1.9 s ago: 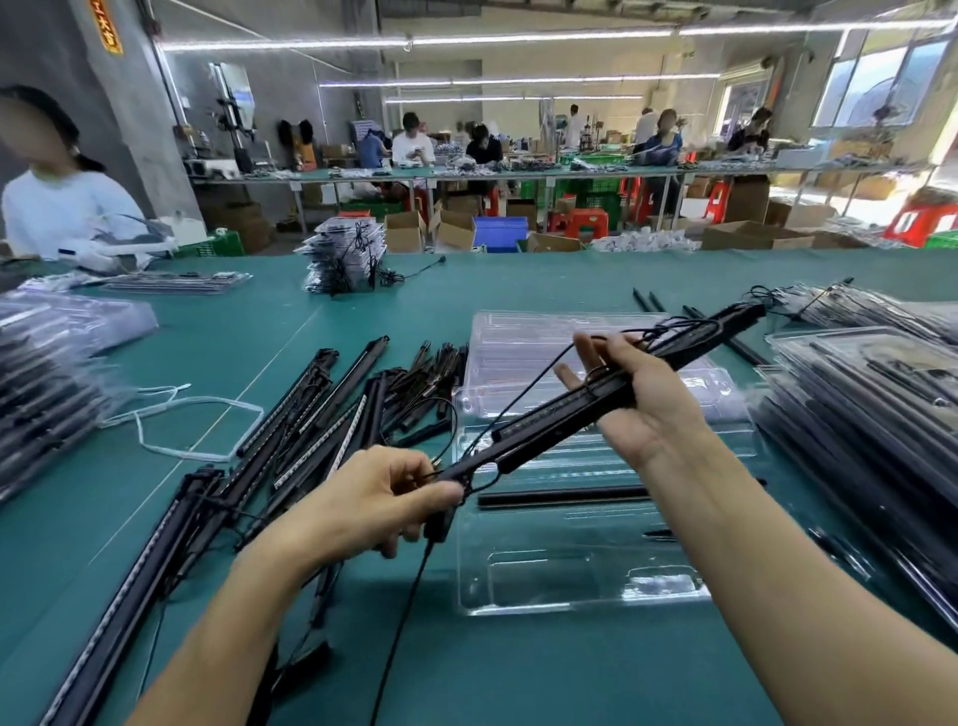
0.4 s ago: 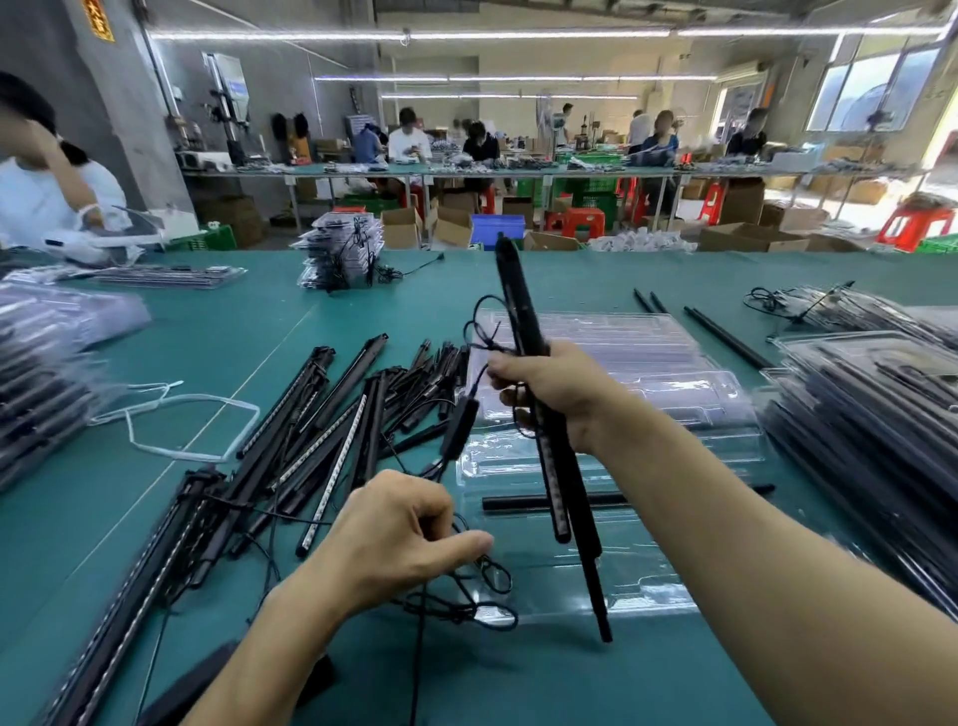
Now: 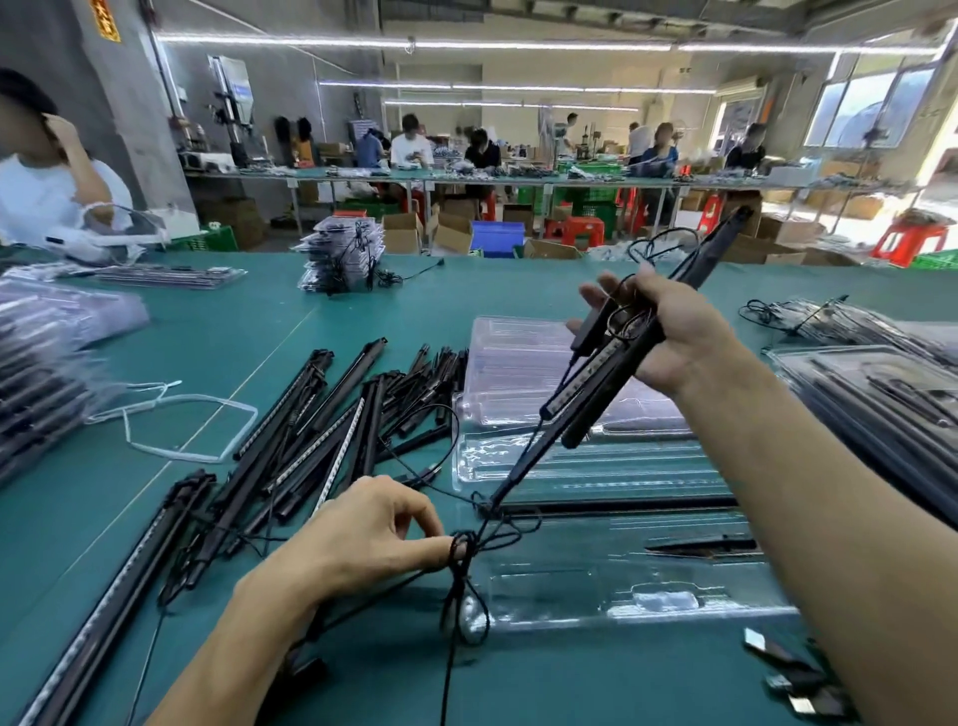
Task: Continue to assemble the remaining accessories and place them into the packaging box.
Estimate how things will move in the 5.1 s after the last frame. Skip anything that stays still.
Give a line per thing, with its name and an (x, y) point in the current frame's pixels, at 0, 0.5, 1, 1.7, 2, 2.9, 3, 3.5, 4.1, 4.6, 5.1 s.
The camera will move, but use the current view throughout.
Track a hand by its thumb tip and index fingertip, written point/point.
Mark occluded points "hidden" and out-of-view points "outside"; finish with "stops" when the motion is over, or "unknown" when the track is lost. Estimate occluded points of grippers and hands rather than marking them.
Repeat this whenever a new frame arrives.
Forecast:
black folding LED light bar with USB cable and controller: (621, 356) (599, 429) (553, 515) (538, 508) (518, 517) (562, 432) (556, 430) (560, 451) (533, 483) (620, 437) (683, 411)
bundled black USB cable: (464, 584) (445, 588) (417, 581) (424, 564) (414, 604) (424, 626) (429, 630) (424, 638) (410, 623) (410, 623) (460, 599)
left hand: (468, 542)/(439, 548) (451, 523)/(415, 550) (435, 500)/(418, 524) (444, 513)/(420, 524) (431, 546)/(415, 519) (431, 594)/(411, 589) (435, 608)/(412, 613) (435, 559)/(413, 589) (411, 457)/(416, 449) (367, 507)/(372, 447) (462, 679)/(470, 579)
right hand: (633, 265)/(610, 278) (511, 416)/(518, 407) (485, 556)/(484, 524) (492, 548)/(499, 537) (467, 550)/(481, 542) (511, 358)/(518, 367) (513, 353)/(519, 359) (480, 374)/(503, 386) (444, 467)/(451, 459) (585, 357)/(599, 366) (672, 334)/(679, 352)

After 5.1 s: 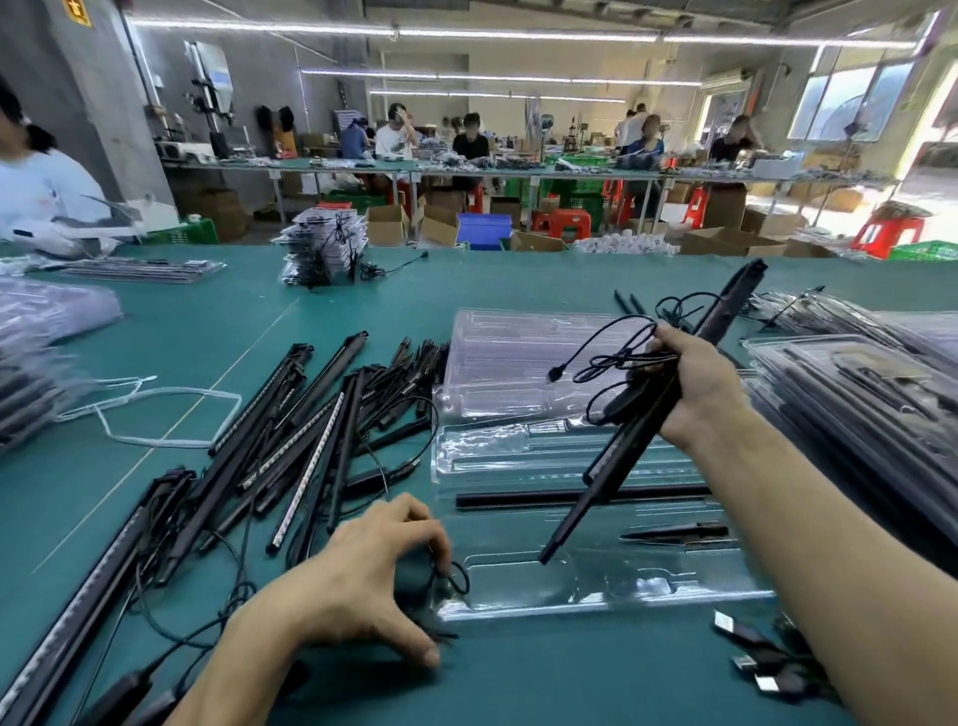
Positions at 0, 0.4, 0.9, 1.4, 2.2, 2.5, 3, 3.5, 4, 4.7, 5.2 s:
black folding LED light bar with USB cable and controller: (659, 401) (661, 428) (674, 459) (770, 392) (581, 490) (569, 506) (566, 510) (592, 524) (567, 483) (580, 502) (568, 458)
open clear plastic clamshell package: (591, 527) (579, 520) (607, 483) stops
pile of black LED light bars with cables: (262, 454) (262, 454) (257, 448) (236, 436) (264, 434) stops
bundled black USB cable: (437, 591) (400, 538) (368, 476) (346, 465) (325, 480) stops
left hand: (439, 669)/(448, 571) (381, 569)/(403, 534) (338, 455)/(348, 437) (314, 441)/(310, 411) (397, 432)/(393, 436) (427, 480)/(434, 466) (495, 526)/(468, 477) (479, 496)/(480, 488) (441, 497)/(437, 463) (483, 505)/(457, 465) (475, 484)/(431, 446)
right hand: (648, 325)/(655, 342) (639, 353)/(648, 365) (626, 379)/(631, 382) (697, 322)/(711, 327) (519, 512)/(521, 448) (578, 508)/(581, 470) (603, 484)/(601, 468) (777, 320)/(764, 327) (816, 328)/(777, 313) (585, 453)/(628, 480) (686, 402)/(712, 424)

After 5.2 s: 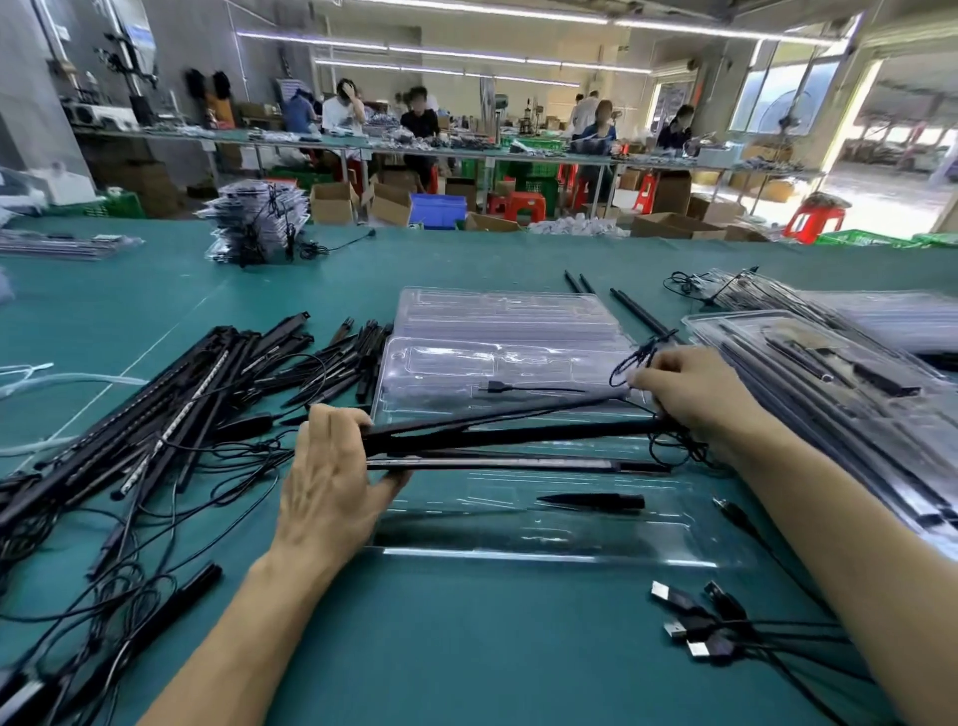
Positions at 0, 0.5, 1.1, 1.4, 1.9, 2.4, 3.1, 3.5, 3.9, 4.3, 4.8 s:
black folding LED light bar with USB cable and controller: (509, 437) (522, 424) (540, 472) (539, 479) (546, 484) (534, 486) (534, 492) (521, 486) (488, 472) (478, 470) (492, 472)
open clear plastic clamshell package: (527, 461) (527, 461) (527, 461) (527, 461) (527, 461) (527, 461) (527, 461) (515, 455) (488, 443) stops
left hand: (413, 468)/(364, 429) (404, 441)/(390, 424) (424, 490)/(423, 467) (451, 492)/(431, 483) (446, 485)/(429, 485) (431, 489)/(410, 487) (441, 484)/(413, 490) (423, 483)/(390, 489) (398, 476)/(391, 459) (513, 417)/(524, 417) (533, 342)/(533, 335)
right hand: (626, 377)/(649, 398) (653, 305)/(657, 326) (661, 321)/(663, 338) (650, 328)/(651, 347) (655, 324)/(654, 344) (605, 406)/(612, 413) (587, 415)/(599, 432) (716, 294)/(716, 300) (626, 388)/(609, 365) (501, 563)/(463, 520) (528, 538)/(492, 463)

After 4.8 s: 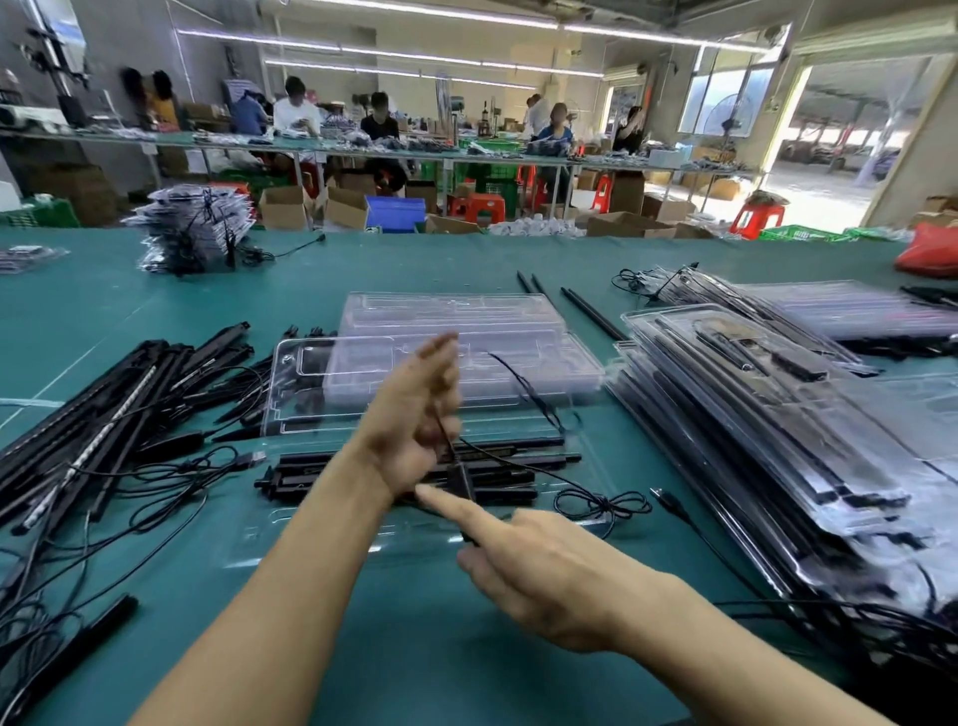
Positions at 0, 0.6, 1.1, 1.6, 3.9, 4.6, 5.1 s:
left hand: (459, 345)/(463, 338) (211, 367)/(207, 371) (282, 459)/(283, 432) (342, 464)/(320, 462) (430, 484)/(415, 509) (445, 506)/(431, 465) (398, 482)/(386, 484)
right hand: (455, 543)/(415, 470) (515, 469)/(518, 471) (445, 518)/(453, 492) (460, 496)/(461, 485) (395, 465)/(369, 412) (431, 519)/(413, 510) (336, 457)/(294, 436)

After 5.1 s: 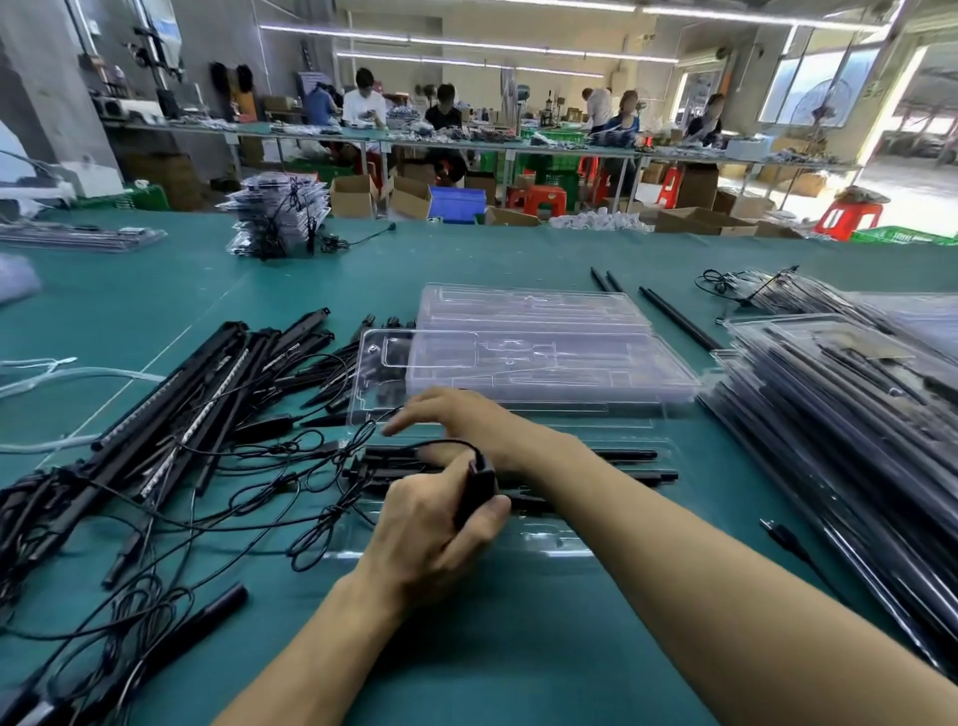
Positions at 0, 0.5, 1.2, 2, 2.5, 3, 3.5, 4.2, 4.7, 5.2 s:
left hand: (505, 491)/(484, 489) (501, 501)/(466, 513) (540, 502)/(547, 466) (428, 426)/(423, 499) (465, 451)/(436, 487) (516, 531)/(511, 521) (522, 537)/(514, 523) (516, 538)/(511, 530) (535, 519)/(507, 525) (646, 544)/(631, 491)
right hand: (426, 454)/(385, 429) (449, 357)/(436, 346) (575, 504)/(550, 447) (546, 531)/(540, 512) (537, 531)/(521, 509) (540, 527)/(531, 514) (544, 540)/(545, 527) (643, 527)/(620, 528) (711, 452)/(667, 448) (664, 490)/(609, 462)

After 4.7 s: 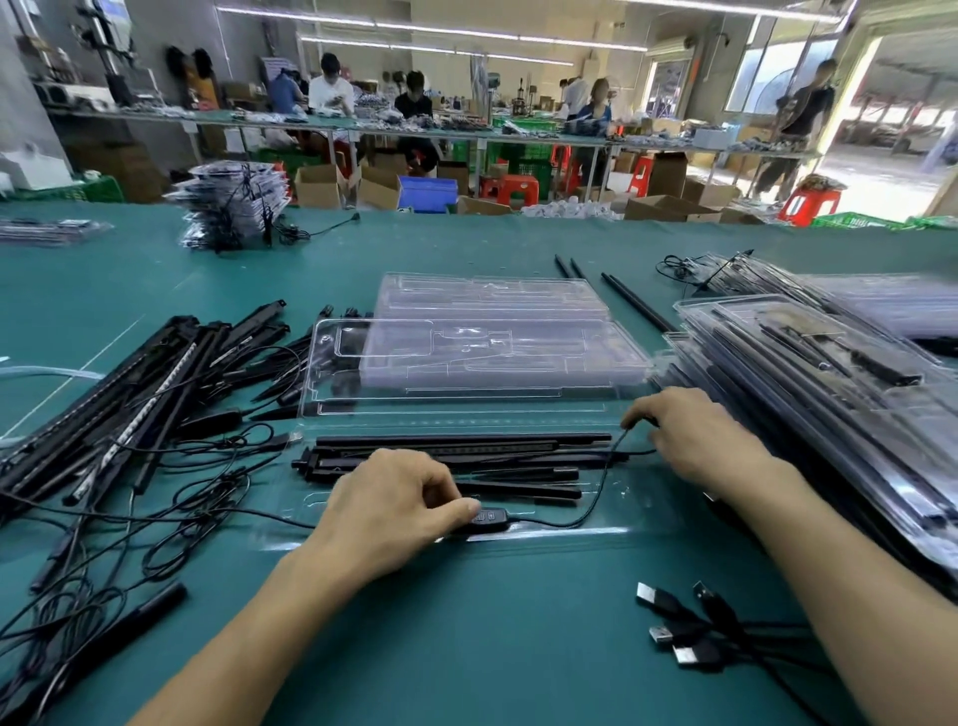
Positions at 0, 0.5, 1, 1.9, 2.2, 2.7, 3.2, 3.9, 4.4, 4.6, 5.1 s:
black folding LED light bar with USB cable and controller: (457, 467) (456, 465) (451, 468) (454, 470) (451, 471) (452, 470) (461, 473) (481, 472) (461, 475) (461, 474) (453, 472)
left hand: (482, 502)/(455, 510) (592, 522)/(580, 472) (574, 514)/(576, 465) (587, 515)/(566, 508) (581, 511)/(565, 490) (582, 521)/(573, 497) (497, 425)/(479, 435) (411, 457)/(400, 468) (331, 483)/(298, 503) (307, 470)/(284, 500) (271, 449)/(270, 454)
right hand: (658, 431)/(618, 429) (610, 470)/(556, 445) (598, 510)/(575, 499) (603, 547)/(592, 516) (609, 524)/(599, 527) (599, 511)/(591, 495) (580, 506)/(580, 496) (583, 504)/(606, 515) (584, 528)/(592, 524) (587, 521)/(583, 516) (586, 520)/(593, 525)

